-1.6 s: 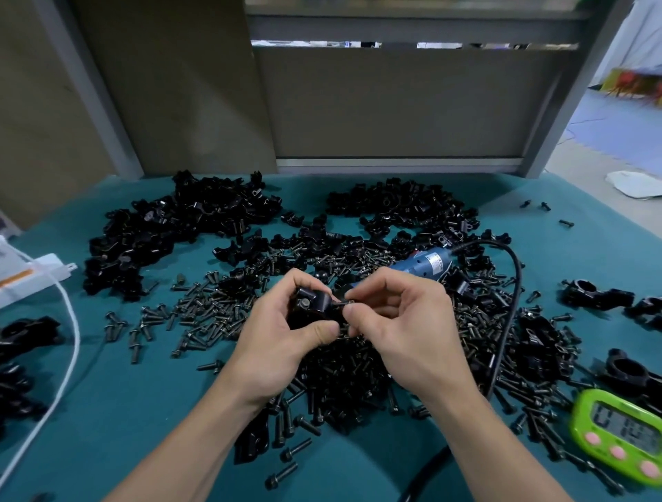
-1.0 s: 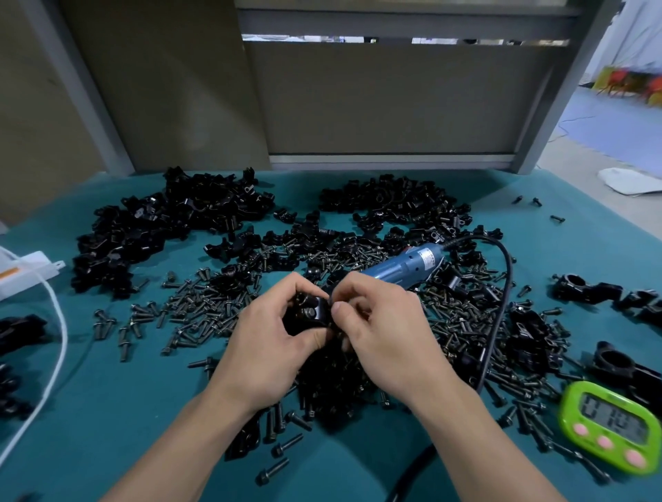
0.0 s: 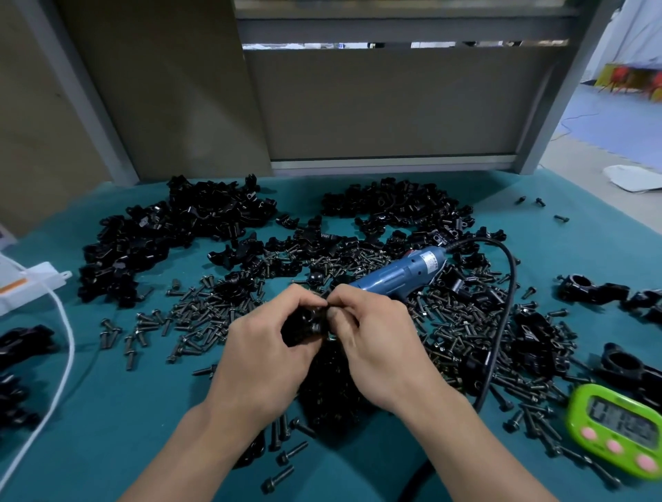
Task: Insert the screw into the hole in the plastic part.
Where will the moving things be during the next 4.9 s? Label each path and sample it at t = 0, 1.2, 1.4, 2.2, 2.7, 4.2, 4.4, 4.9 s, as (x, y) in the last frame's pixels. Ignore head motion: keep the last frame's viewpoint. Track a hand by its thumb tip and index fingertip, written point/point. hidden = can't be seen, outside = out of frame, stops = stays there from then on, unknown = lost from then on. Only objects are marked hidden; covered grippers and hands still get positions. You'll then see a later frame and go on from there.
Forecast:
black plastic clamp: (305, 324) (269, 303) (258, 294) (314, 320) (306, 310) (318, 315) (313, 312) (311, 317)
left hand: (323, 334)/(328, 311) (272, 272)/(284, 284) (299, 289)/(286, 275) (340, 325)/(335, 334) (330, 314)/(321, 314) (343, 332)/(348, 305) (337, 327)/(342, 301) (333, 332)/(340, 307)
right hand: (331, 308)/(329, 324) (375, 320)/(382, 324) (405, 312)/(398, 307) (451, 317)/(437, 312) (430, 292)/(422, 300) (344, 288)/(353, 326) (344, 288)/(346, 323) (338, 311)/(337, 329)

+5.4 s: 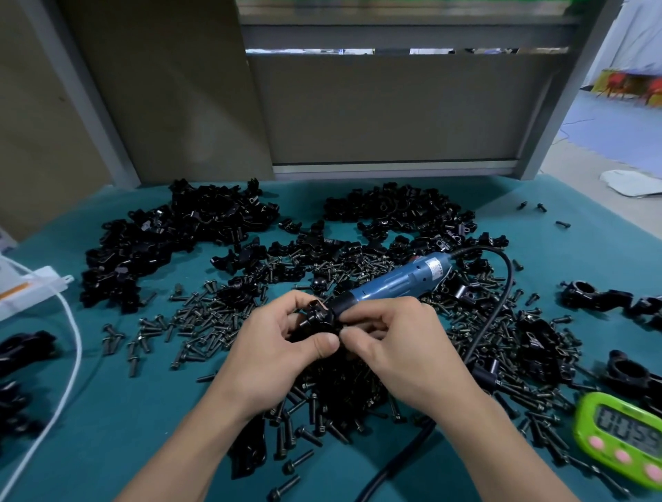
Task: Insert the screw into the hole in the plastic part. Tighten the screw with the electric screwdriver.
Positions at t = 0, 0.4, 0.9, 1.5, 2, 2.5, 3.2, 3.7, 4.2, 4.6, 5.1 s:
black plastic clamp: (313, 321) (315, 320) (313, 323) (316, 322) (320, 325) (318, 328) (313, 324) (316, 334) (244, 291) (260, 303) (292, 325)
blue electric screwdriver: (385, 287) (385, 287) (385, 287) (385, 287) (385, 287) (385, 287) (385, 287) (385, 287) (372, 290) (386, 291) (418, 264)
dark metal screw: (339, 327) (345, 323) (338, 325) (339, 326) (346, 327) (345, 321) (341, 318) (335, 321) (327, 321) (321, 321) (314, 320)
left hand: (341, 338)/(333, 318) (347, 337)/(340, 317) (340, 343)/(338, 310) (342, 344)/(341, 323) (346, 344)/(345, 320) (345, 343)/(346, 315) (341, 339)/(338, 300) (350, 360)/(332, 319) (265, 279)/(255, 283) (285, 324)/(272, 319) (292, 365)/(285, 349)
right hand: (343, 331)/(334, 333) (352, 324)/(342, 317) (341, 308)/(339, 334) (344, 328)/(337, 329) (350, 313)/(350, 336) (353, 311)/(350, 327) (346, 311)/(341, 335) (340, 322)/(330, 325) (371, 262)/(391, 288) (377, 265)/(394, 272) (396, 233)/(406, 244)

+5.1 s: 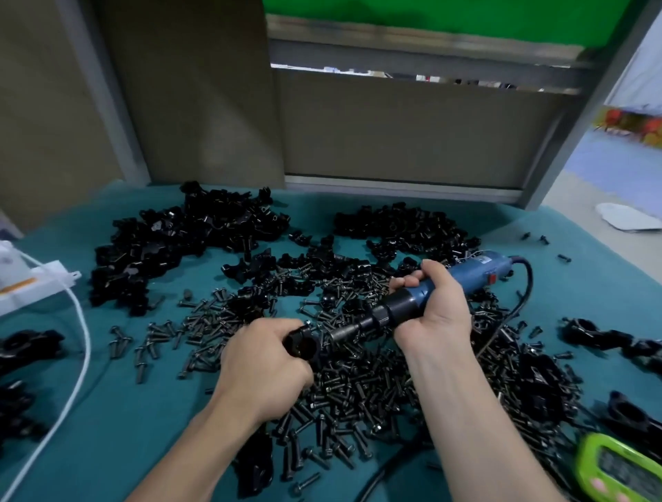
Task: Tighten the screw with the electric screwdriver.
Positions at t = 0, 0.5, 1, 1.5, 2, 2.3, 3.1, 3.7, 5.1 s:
black plastic clamp: (303, 343) (309, 349) (313, 356) (316, 355) (318, 353) (318, 352) (319, 357) (321, 357) (317, 347)
blue electric screwdriver: (429, 292) (433, 306) (430, 313) (433, 309) (430, 313) (427, 310) (426, 313) (425, 313) (425, 307)
left hand: (300, 383)/(296, 367) (302, 391)/(294, 367) (304, 392)/(305, 377) (302, 384)/(307, 376) (320, 328)/(297, 362) (322, 329)/(310, 357) (314, 331)/(291, 373) (314, 331)/(296, 371) (309, 318)/(290, 363)
right hand: (409, 259)/(418, 271) (416, 275)/(428, 282) (417, 281)/(427, 288) (421, 277)/(432, 284) (418, 280)/(429, 286) (416, 278)/(427, 285) (411, 281)/(423, 287) (411, 281)/(423, 286) (410, 274)/(418, 278)

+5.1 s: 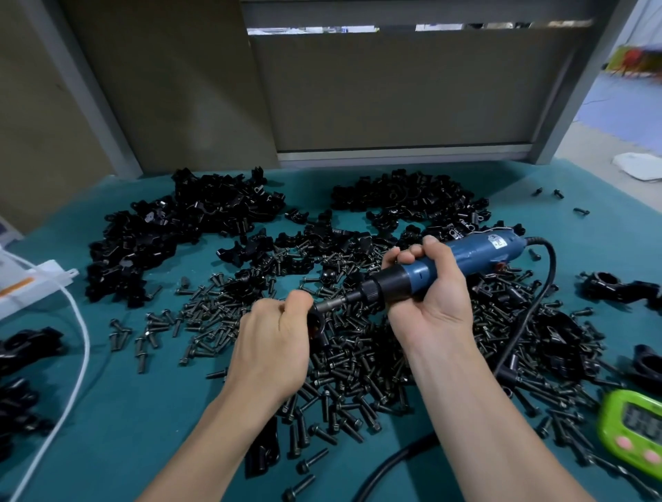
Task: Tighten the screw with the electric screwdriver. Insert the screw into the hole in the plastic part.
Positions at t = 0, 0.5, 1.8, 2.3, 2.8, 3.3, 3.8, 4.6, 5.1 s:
black plastic clamp: (313, 323) (272, 297) (324, 283) (328, 296) (264, 276) outside outside hidden hidden
blue electric screwdriver: (428, 271) (446, 271) (392, 287) stops
left hand: (303, 293)/(287, 342) (251, 270)/(280, 300) (319, 292)/(318, 256) (317, 278)/(331, 285) (249, 248)/(260, 243) outside outside (162, 306)/(124, 256) (277, 292)/(277, 226)
right hand: (411, 239)/(420, 243) (441, 242)/(440, 242) (331, 295)/(316, 282) (331, 293)/(321, 272) (258, 271)/(269, 247) outside outside (147, 273)/(142, 293) (281, 274)/(262, 256)

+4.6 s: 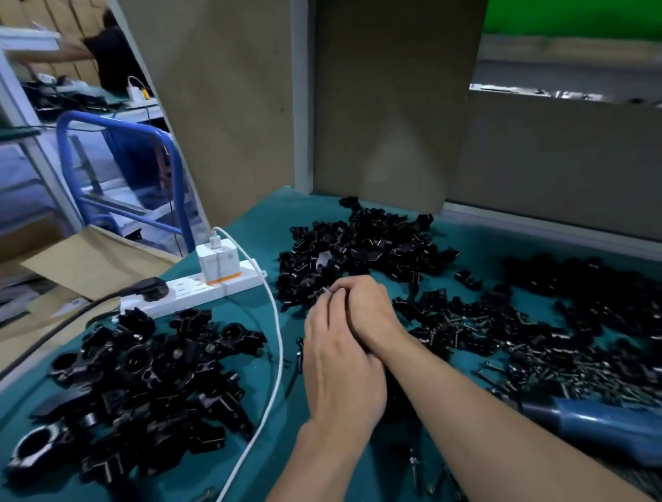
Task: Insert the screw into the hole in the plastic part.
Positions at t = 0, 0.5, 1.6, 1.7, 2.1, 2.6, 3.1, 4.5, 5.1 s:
black plastic clamp half: hidden (509, 370) (549, 361) (547, 359) (557, 355) (568, 471) (586, 473) (576, 455) (559, 448)
black plastic clamp piece with socket: hidden hidden hidden hidden (660, 342) (594, 460) (628, 459) (630, 475) (600, 457)
left hand: (351, 342)/(332, 283) (507, 392)/(544, 326) (554, 361)/(597, 380) (551, 356)/(593, 377) (568, 366)/(607, 383) outside/(640, 452) (661, 485)/(645, 452) (619, 492)/(611, 422) (626, 476)/(594, 424)
right hand: (338, 301)/(330, 318) (508, 369)/(509, 350) (656, 353)/(633, 349) (656, 355)/(634, 358) (648, 332)/(651, 324) (594, 475)/(578, 416) (617, 481)/(641, 437) (580, 481)/(634, 470) (569, 476)/(628, 485)

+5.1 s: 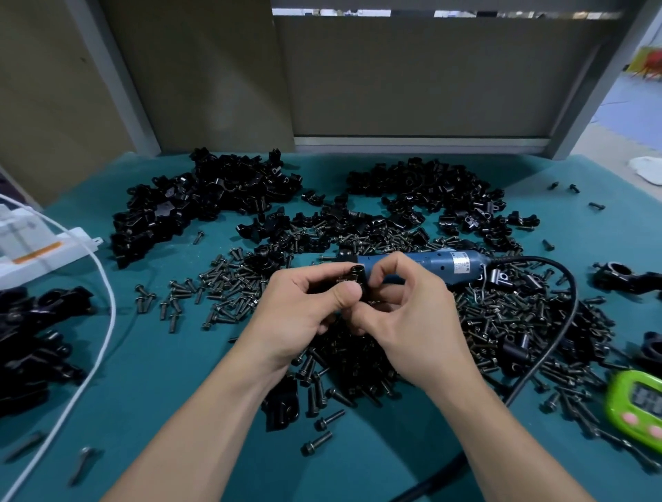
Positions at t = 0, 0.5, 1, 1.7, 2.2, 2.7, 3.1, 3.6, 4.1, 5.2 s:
black plastic clamp half: (333, 287) (269, 256) (242, 250) (279, 251) (327, 279) (328, 275) (323, 278) (328, 273) (341, 268) (325, 273)
black plastic clamp piece with socket: (358, 282) (284, 244) (251, 235) (292, 243) (342, 268) (345, 264) (342, 265) (346, 261) (357, 258) (344, 264)
dark metal screw: hidden hidden hidden (318, 275) (345, 274) (351, 270) (348, 266) (355, 262) (369, 253) (350, 261)
left hand: (366, 285)/(360, 263) (270, 235)/(283, 247) (241, 227)/(249, 234) (282, 240)/(284, 235) (335, 279)/(333, 257) (348, 282)/(349, 250) (356, 289)/(354, 255) (353, 279)/(345, 248) (338, 264)/(343, 246) (350, 278)/(346, 248)
right hand: (343, 304)/(372, 292) (325, 348)/(313, 343) (291, 325)/(275, 322) (326, 284)/(332, 277) (344, 275)/(348, 265) (352, 265)/(355, 274) (345, 265)/(349, 276) (351, 258)/(354, 267) (373, 251)/(362, 259) (347, 260)/(347, 270)

